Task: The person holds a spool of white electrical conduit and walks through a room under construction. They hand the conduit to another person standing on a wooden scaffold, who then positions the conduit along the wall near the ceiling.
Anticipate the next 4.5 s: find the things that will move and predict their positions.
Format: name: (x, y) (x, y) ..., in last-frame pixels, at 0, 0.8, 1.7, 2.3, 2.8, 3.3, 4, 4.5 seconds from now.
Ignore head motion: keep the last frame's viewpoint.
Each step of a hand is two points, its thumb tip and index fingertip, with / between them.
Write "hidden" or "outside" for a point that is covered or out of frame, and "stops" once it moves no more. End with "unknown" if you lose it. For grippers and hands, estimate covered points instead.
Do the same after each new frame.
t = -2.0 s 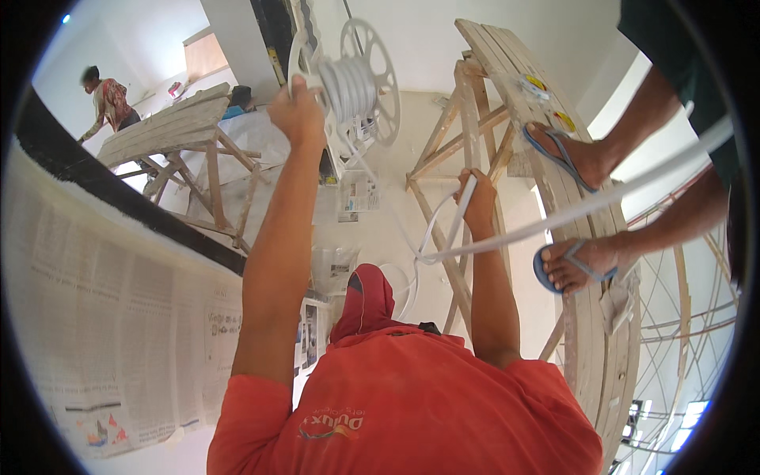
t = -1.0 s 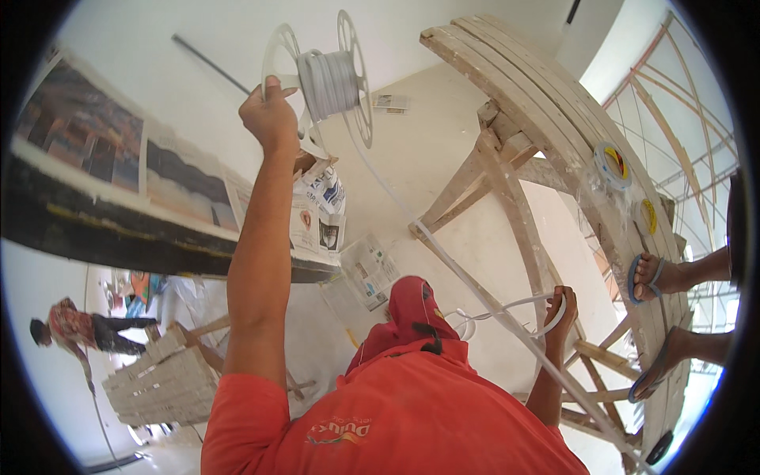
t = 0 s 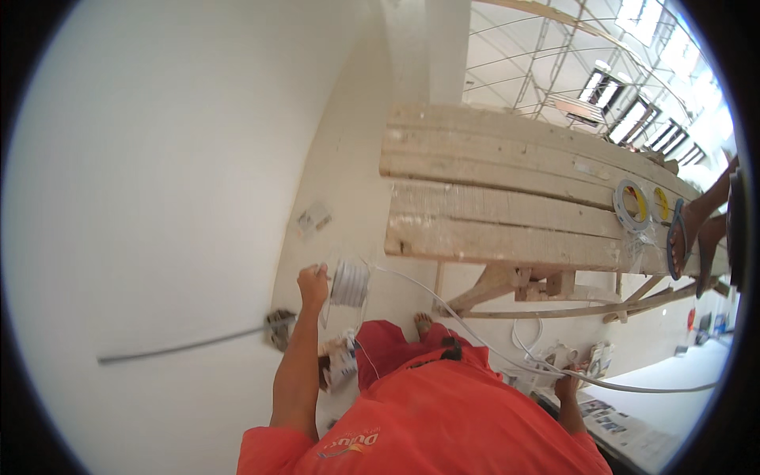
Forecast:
white plastic spool of conduit: (349, 284) (361, 293) (355, 263) (316, 287) (327, 281) hidden hidden hidden
unwound length of white flexible conduit: (558, 372) (516, 399) outside (416, 462) (357, 425) outside outside (312, 382)
left hand: (325, 265)/(323, 275) (368, 272)/(365, 271) (366, 283)/(367, 282) (322, 304)/(328, 304) (300, 292)/(309, 290) (320, 318)/(325, 323) (326, 323)/(335, 320) (238, 338)/(239, 338)
right hand: (563, 377)/(566, 366) (510, 395)/(508, 396) outside outside outside/(346, 469) (325, 458)/(352, 461) outside (322, 406)/(344, 399)

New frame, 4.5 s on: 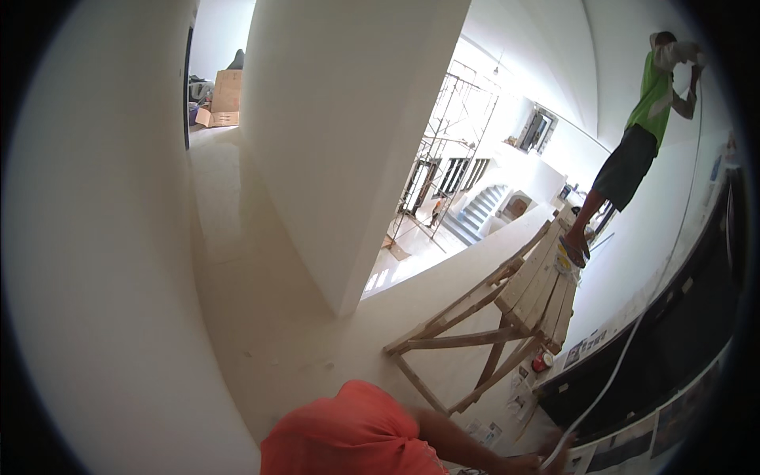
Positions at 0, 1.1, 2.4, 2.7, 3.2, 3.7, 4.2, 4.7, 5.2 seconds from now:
unwound length of white flexible conduit: (582, 418) outside (602, 446) (611, 428) (633, 409) (632, 409) (634, 403) (627, 392) (627, 375)
left hand: outside (628, 464)/outside outside outside (575, 380)/(576, 382) (549, 319)/(548, 311) (550, 323)/(546, 318) (547, 315)/(543, 312) (546, 308)/(539, 303)
right hand: (581, 430)/(570, 429) outside outside (598, 465)/(588, 462) (614, 469)/(605, 471) (616, 468)/(607, 469) (609, 459)/(602, 462) (617, 439)/(613, 443) (618, 424)/(623, 423)

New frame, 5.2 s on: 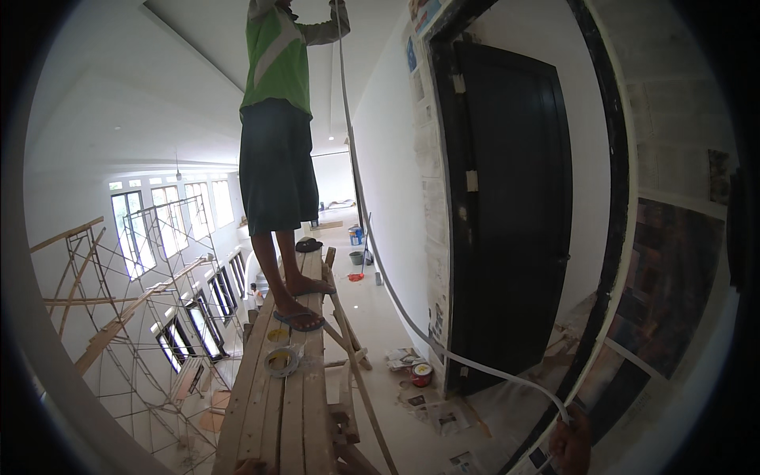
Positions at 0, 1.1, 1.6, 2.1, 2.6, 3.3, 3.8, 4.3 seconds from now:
unwound length of white flexible conduit: (499, 373) (486, 317) (476, 335) (458, 359) (373, 409) (373, 326) (478, 335) (497, 337)
left hand: (271, 470)/(264, 465) (266, 465)/(260, 463) (270, 464)/(263, 462) (271, 465)/(263, 463) (274, 465)/(265, 463) (271, 467)/(262, 465) (274, 412)/(265, 405) (388, 250)/(379, 238)
right hand: (558, 426)/(565, 404) (547, 380)/(540, 376) (547, 378)/(536, 375) (535, 381)/(527, 385) (460, 435)/(457, 445) (424, 472)/(417, 474) (476, 423)/(471, 428) (508, 401)/(502, 408)

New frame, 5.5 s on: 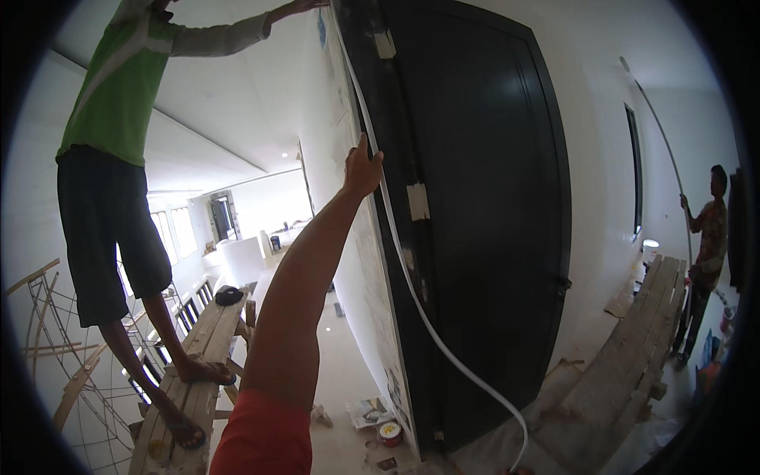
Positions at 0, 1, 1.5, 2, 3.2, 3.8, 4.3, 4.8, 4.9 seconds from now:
unwound length of white flexible conduit: (439, 342) (435, 338) (431, 337) (428, 352) outside outside outside (330, 434) (330, 434)
left hand: (380, 155)/(360, 134) (374, 105)/(362, 93) unknown
right hand: (504, 472)/outside (461, 438)/(464, 441) (445, 381)/(446, 386) (425, 376)/(431, 380) unknown

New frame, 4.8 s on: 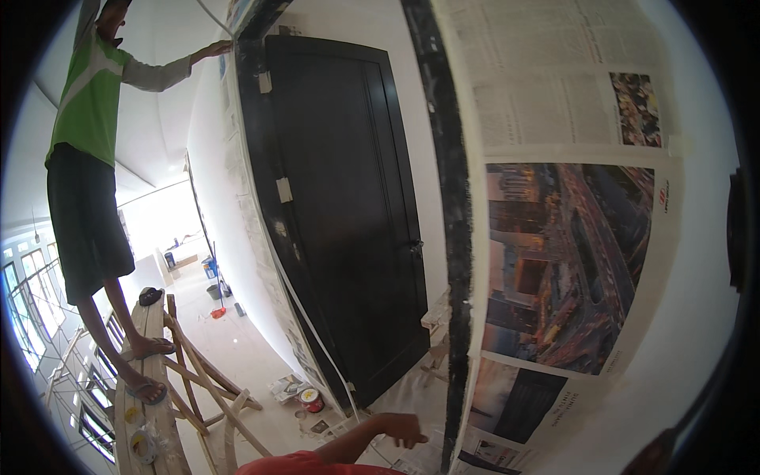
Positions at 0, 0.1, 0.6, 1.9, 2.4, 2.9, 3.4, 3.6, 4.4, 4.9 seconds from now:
long grey pole: (677, 414) (666, 365) (313, 204) (176, 171) (175, 171) (174, 173) (173, 175) (174, 175) (187, 154) (191, 153)
left hand: (425, 442)/(411, 448) (434, 439)/(426, 445) (405, 433)/(427, 422) (161, 103)/(173, 112) (163, 104)/(174, 112) (162, 110)/(173, 119) (162, 107)/(173, 117) (164, 101)/(175, 110) (180, 70)/(198, 76) (182, 60)/(203, 67)

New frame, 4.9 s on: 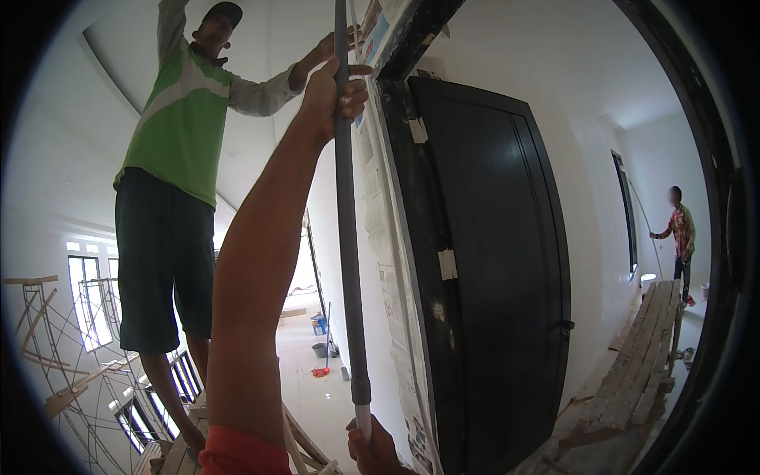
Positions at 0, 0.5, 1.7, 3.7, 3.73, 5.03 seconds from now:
unwound length of white flexible conduit: (404, 291) (408, 274) (450, 467) (381, 404) (382, 403) (367, 378)
long grey pole: (346, 202) (360, 190) (493, 272) (398, 212) (398, 212) (435, 210)
left hand: (335, 58)/(369, 72) (343, 44)/(373, 60) outside outside outside outside
right hand: (350, 430)/(350, 427) (367, 419)/(366, 415) (521, 453)/(508, 456) outside outside outside

